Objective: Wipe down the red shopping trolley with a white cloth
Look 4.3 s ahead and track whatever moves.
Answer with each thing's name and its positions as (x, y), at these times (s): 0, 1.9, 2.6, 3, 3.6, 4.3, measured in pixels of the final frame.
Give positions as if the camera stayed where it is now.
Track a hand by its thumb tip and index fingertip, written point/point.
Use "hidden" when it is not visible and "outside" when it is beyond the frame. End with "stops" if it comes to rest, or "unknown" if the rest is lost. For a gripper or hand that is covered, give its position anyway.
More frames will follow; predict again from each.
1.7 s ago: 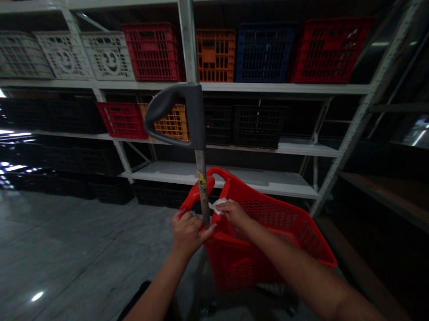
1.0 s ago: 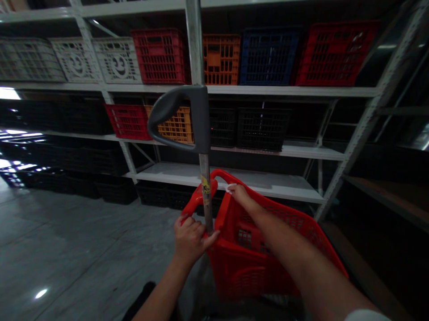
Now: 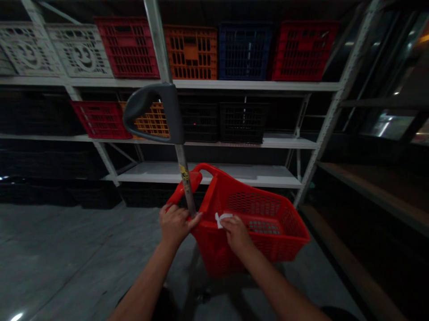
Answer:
white cloth: (223, 219) hidden (234, 259) (245, 261) (246, 256) (240, 256)
right hand: (229, 229)/(216, 224) (240, 204)/(243, 208) (237, 247)/(236, 231) (251, 247)/(249, 252) (255, 239)/(252, 240) (253, 236)/(243, 239)

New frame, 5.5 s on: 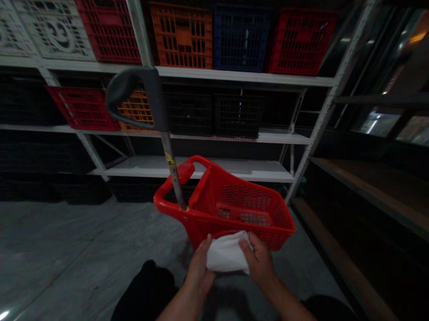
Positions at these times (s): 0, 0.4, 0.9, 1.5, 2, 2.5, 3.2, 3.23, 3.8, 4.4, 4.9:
white cloth: (228, 253) (226, 257) (227, 267) (219, 210) (211, 219) (212, 221) (200, 210) (200, 210) (211, 208) (245, 212) (262, 219)
left hand: (216, 236)/(221, 236) (212, 245)/(207, 239) (226, 261)/(226, 258) (178, 212)/(175, 202) (187, 201)/(180, 205) (188, 197)/(182, 202) (189, 196)/(183, 201) (189, 196)/(183, 201) (195, 196)/(186, 199) (193, 194)/(184, 197) (187, 193)/(178, 195)
right hand: (242, 240)/(238, 243) (238, 246)/(238, 252) (233, 248)/(234, 254) (224, 216)/(217, 211) (217, 222)/(207, 217) (218, 222)/(208, 211) (206, 211)/(196, 207) (206, 212)/(197, 208) (215, 214)/(207, 207) (247, 217)/(241, 211) (262, 227)/(255, 219)

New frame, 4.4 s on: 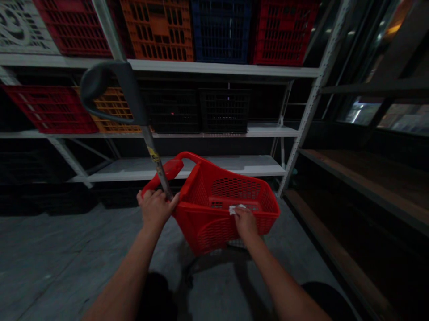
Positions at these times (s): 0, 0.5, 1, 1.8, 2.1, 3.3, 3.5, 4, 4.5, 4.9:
white cloth: (236, 210) (254, 215) (244, 214) (259, 227) (248, 232) (237, 247) (248, 227) (249, 227) (239, 235) (238, 241)
left hand: (180, 195)/(170, 199) (173, 195)/(165, 198) (172, 191)/(164, 194) (226, 213)/(224, 216) (218, 212)/(216, 215) (230, 227)/(227, 234) (228, 226)/(225, 233) (227, 226)/(224, 234) (226, 231)/(223, 237) (218, 237)/(215, 243)
right hand: (238, 214)/(232, 209) (254, 222)/(246, 215) (249, 223)/(240, 215) (264, 232)/(255, 224) (254, 241)/(243, 233) (246, 257)/(236, 251) (253, 237)/(248, 234) (252, 234)/(245, 230) (246, 242)/(238, 238) (247, 247)/(238, 242)

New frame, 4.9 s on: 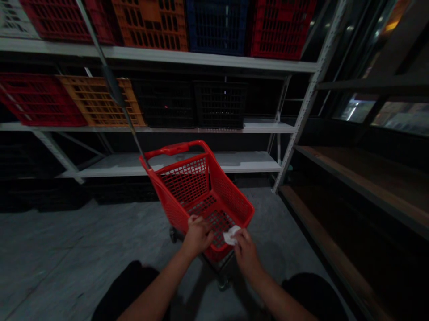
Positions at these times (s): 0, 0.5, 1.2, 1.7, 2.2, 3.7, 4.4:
red shopping trolley: (202, 199) (200, 205) (195, 203) (194, 205) (195, 204) (200, 195) (194, 199)
white cloth: (231, 235) (237, 230) (237, 221) (227, 208) (230, 212) (201, 242) (207, 211)
left hand: (212, 232)/(208, 238) (201, 240)/(197, 247) (217, 234)/(210, 238) (223, 245)/(216, 251) (217, 249)/(209, 255) (195, 231)/(198, 228) (192, 247)/(184, 249)
right hand: (240, 241)/(232, 237) (244, 235)/(236, 232) (246, 227)/(240, 225) (235, 214)/(229, 211) (236, 216)/(230, 216) (205, 248)/(193, 244) (213, 216)/(203, 213)

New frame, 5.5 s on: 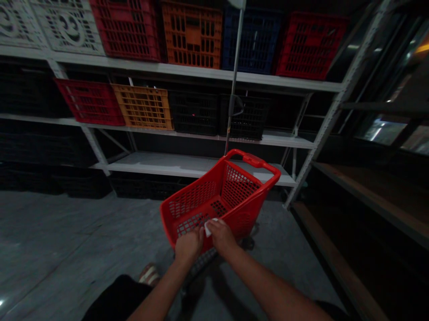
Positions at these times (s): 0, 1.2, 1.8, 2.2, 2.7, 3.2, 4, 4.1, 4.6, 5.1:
white cloth: (210, 226) (231, 212) (296, 188) (271, 193) (249, 197) (251, 203) (271, 186) (266, 181) (262, 185) (263, 183)
left hand: (203, 228)/(199, 232) (202, 224)/(196, 227) (187, 217)/(185, 221) (230, 203)/(224, 205) (231, 203)/(223, 206) (232, 203)/(223, 207) (232, 206)/(222, 208) (231, 207)/(221, 208) (228, 209)/(218, 211) (225, 209)/(215, 210)
right hand: (214, 228)/(205, 223) (236, 216)/(228, 209) (295, 195)/(289, 185) (269, 199)/(266, 192) (249, 204)/(243, 201) (253, 210)/(246, 207) (272, 185)/(268, 185) (271, 181)/(267, 182) (266, 188)/(266, 191) (268, 185)/(266, 188)

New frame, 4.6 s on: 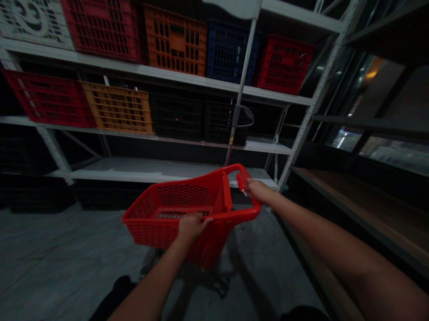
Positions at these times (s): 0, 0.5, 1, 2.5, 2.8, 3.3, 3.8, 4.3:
red shopping trolley: (191, 216) (190, 215) (191, 213) (190, 215) (190, 215) (197, 213) (200, 210) (204, 210)
white cloth: (245, 192) (246, 190) (248, 196) (219, 199) (225, 197) (222, 215) (243, 197) (247, 197)
left hand: (211, 219)/(200, 221) (208, 218)/(198, 220) (194, 217)/(189, 223) (230, 238)/(216, 235) (227, 241)/(213, 236) (227, 239)/(214, 237) (216, 239)/(207, 233) (199, 239)/(194, 231)
right hand: (249, 194)/(249, 198) (250, 192)/(249, 195) (251, 200)/(247, 199) (220, 198)/(220, 202) (224, 196)/(223, 202) (224, 213)/(222, 218) (246, 203)/(239, 200) (249, 205)/(243, 197)

